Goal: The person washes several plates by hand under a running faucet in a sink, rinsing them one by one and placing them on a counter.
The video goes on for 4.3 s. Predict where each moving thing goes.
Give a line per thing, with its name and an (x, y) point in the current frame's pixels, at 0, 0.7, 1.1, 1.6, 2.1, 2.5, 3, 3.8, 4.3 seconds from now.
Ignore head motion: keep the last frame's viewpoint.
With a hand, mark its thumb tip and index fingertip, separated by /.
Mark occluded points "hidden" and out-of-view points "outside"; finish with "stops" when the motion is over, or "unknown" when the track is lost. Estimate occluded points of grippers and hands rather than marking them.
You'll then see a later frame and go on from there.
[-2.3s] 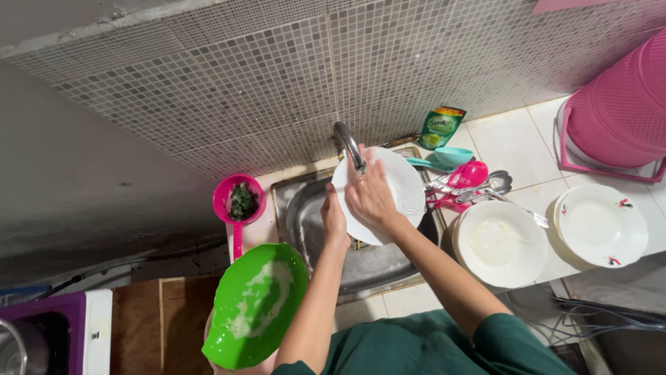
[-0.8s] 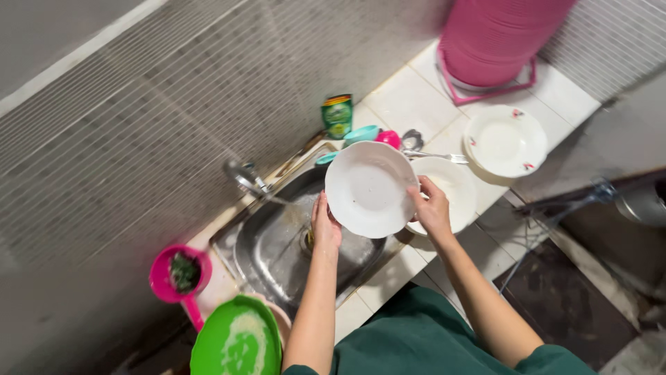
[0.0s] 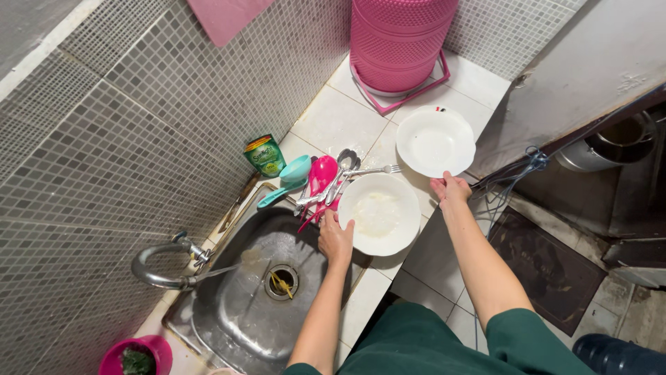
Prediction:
white scalloped plate: (435, 144) (409, 142) stops
white scalloped plate: (379, 214) (284, 229) (243, 279) (238, 274) (244, 265) (241, 280) (247, 278) (233, 278) (232, 275)
left hand: (353, 222)/(335, 219) (264, 254)/(257, 247) (211, 315)/(221, 306) (202, 315)/(216, 298) (202, 299)/(230, 287) (190, 295)/(201, 290) (219, 270)/(185, 270) (176, 310)/(205, 299) (189, 301)/(209, 297)
right hand: (447, 170)/(448, 176) (300, 241)/(289, 225) (216, 300)/(198, 272) (207, 317)/(181, 294) (214, 310)/(184, 293) (240, 258)/(237, 241) (262, 254)/(259, 250) (254, 313)/(226, 317) (219, 236)/(221, 228)

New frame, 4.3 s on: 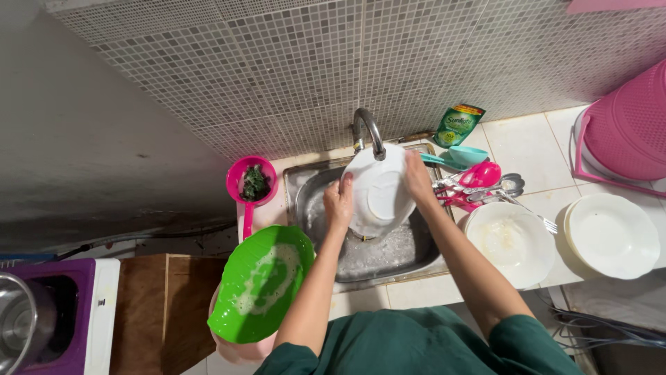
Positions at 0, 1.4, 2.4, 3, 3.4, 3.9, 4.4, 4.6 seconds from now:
white scalloped plate: (380, 190) (390, 181) (390, 193) (402, 193) (375, 182) (379, 184) (380, 185) (385, 191)
left hand: (347, 176)/(350, 187) (356, 153)/(357, 160) (352, 176)/(385, 186) (355, 177)/(363, 171) (329, 180)/(338, 175) (332, 182)/(342, 176) (330, 184)/(345, 185) (348, 188)/(355, 191)
right hand: (405, 157)/(405, 152) (366, 155)/(369, 136) (427, 181)/(431, 192) (377, 171)/(388, 140) (385, 188)/(388, 156) (385, 193)/(382, 164) (418, 193)/(427, 166) (418, 192)/(420, 180)

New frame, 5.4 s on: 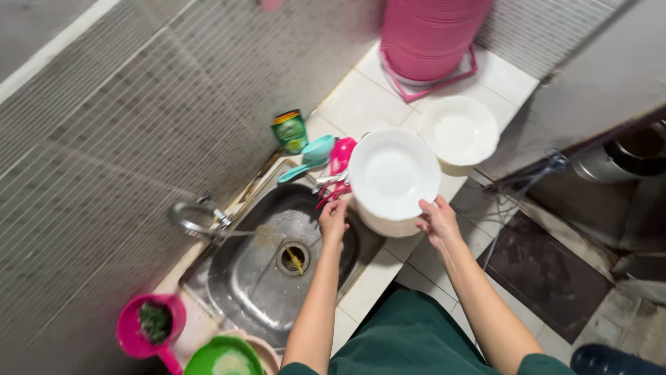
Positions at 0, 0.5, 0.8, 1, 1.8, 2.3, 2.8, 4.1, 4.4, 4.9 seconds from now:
white scalloped plate: (394, 175) (465, 144) (451, 123) stops
white scalloped plate with yellowish center: (392, 214) (405, 199) (402, 201) (384, 200) (231, 272) (239, 249) (235, 250) (215, 251) (214, 257) (230, 260)
left hand: (343, 201)/(342, 204) (370, 210)/(358, 209) (365, 211)/(359, 212) (352, 213)/(350, 213) (205, 285)/(216, 275) (213, 263)/(240, 248) (209, 263)/(228, 257) (201, 245)/(221, 248) (206, 278)/(219, 264) (219, 253)/(236, 256)
right hand: (421, 200)/(422, 194) (469, 170)/(472, 171) (456, 173)/(457, 177) (423, 181)/(430, 177) (214, 263)/(198, 235) (233, 266)/(206, 239) (233, 271)/(207, 254) (216, 253)/(193, 233) (251, 266)/(231, 251) (223, 238)/(220, 228)

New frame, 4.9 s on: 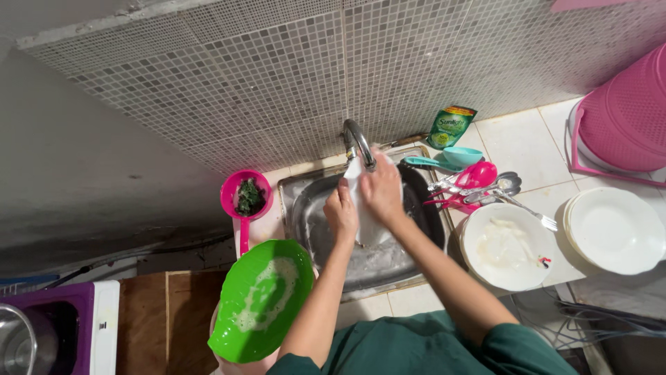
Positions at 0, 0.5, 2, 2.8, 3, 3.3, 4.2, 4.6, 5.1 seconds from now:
white scalloped plate with yellowish center: (373, 200) (380, 193) (383, 192) (383, 200) (378, 192) (384, 190) (389, 203) (377, 196) (428, 211)
left hand: (343, 184)/(348, 196) (330, 196)/(346, 201) (339, 181)/(349, 182) (346, 183)/(354, 194) (330, 182)/(346, 181) (332, 195)/(350, 193) (344, 194)/(355, 195) (328, 202)/(346, 197) (390, 207)/(396, 206)
right hand: (361, 176)/(364, 166) (414, 179)/(417, 161) (355, 214)/(351, 182) (379, 163)/(379, 146) (355, 209)/(349, 189) (400, 198)/(404, 172) (378, 183)/(385, 153) (397, 215)/(389, 191) (474, 229)/(479, 208)

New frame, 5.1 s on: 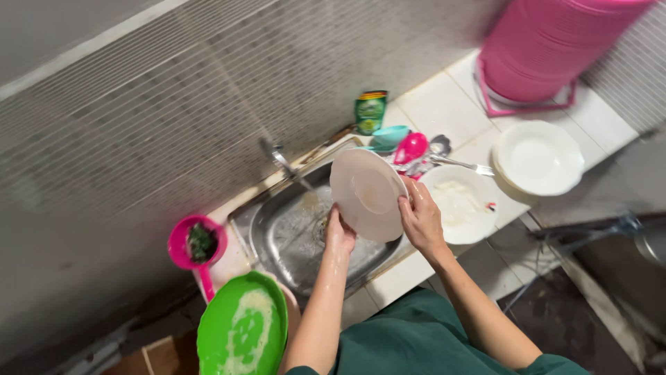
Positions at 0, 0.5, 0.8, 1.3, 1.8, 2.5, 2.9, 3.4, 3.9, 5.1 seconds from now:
white scalloped plate with yellowish center: (368, 196) (486, 185) (549, 174) (538, 150) stops
white plate with red rooster motif: (458, 204) (458, 204) (469, 208) (464, 209) (465, 211) (363, 193) (315, 204) (319, 197) (312, 201) (309, 200)
left hand: (336, 204)/(342, 201) (426, 190)/(418, 190) (438, 208)/(423, 197) (429, 207)/(417, 200) (428, 213)/(420, 206) (322, 193)/(333, 190) (272, 216)/(286, 211) (271, 203)/(295, 198) (335, 192)/(312, 174) (273, 184)/(283, 193)
right hand: (402, 199)/(400, 179) (506, 221)/(511, 214) (542, 210)/(549, 211) (506, 202)/(518, 211) (499, 210)/(515, 206) (397, 178)/(398, 162) (287, 218)/(274, 190) (298, 229)/(283, 203) (330, 174)/(325, 177) (290, 190)/(279, 170)

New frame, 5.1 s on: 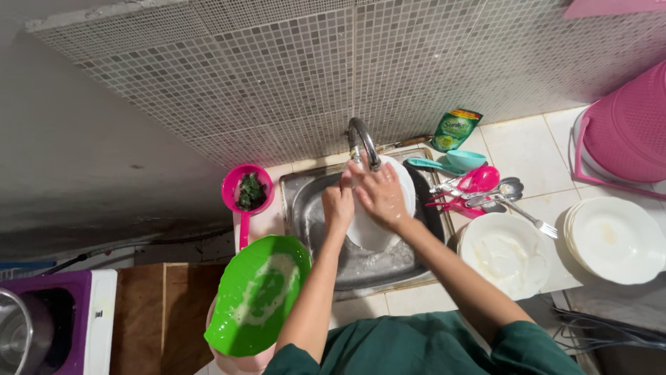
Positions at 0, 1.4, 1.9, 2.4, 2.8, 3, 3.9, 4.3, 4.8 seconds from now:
white plate with red rooster motif: (379, 203) (371, 193) (387, 196) (390, 190) (382, 195) (400, 195) (389, 196) (403, 203) (485, 224)
left hand: (349, 174)/(350, 185) (323, 200)/(333, 198) (351, 186)/(367, 182) (345, 176)/(356, 177) (337, 190)/(351, 190) (348, 187)/(361, 187) (337, 194)/(353, 193) (365, 201)/(370, 198) (424, 197)/(433, 201)
right hand: (364, 187)/(362, 164) (413, 175)/(417, 159) (427, 197)/(415, 201) (358, 184)/(361, 152) (396, 191)/(404, 159) (372, 177)/(376, 145) (389, 215)/(377, 202) (437, 198)/(442, 187) (528, 256)/(533, 247)

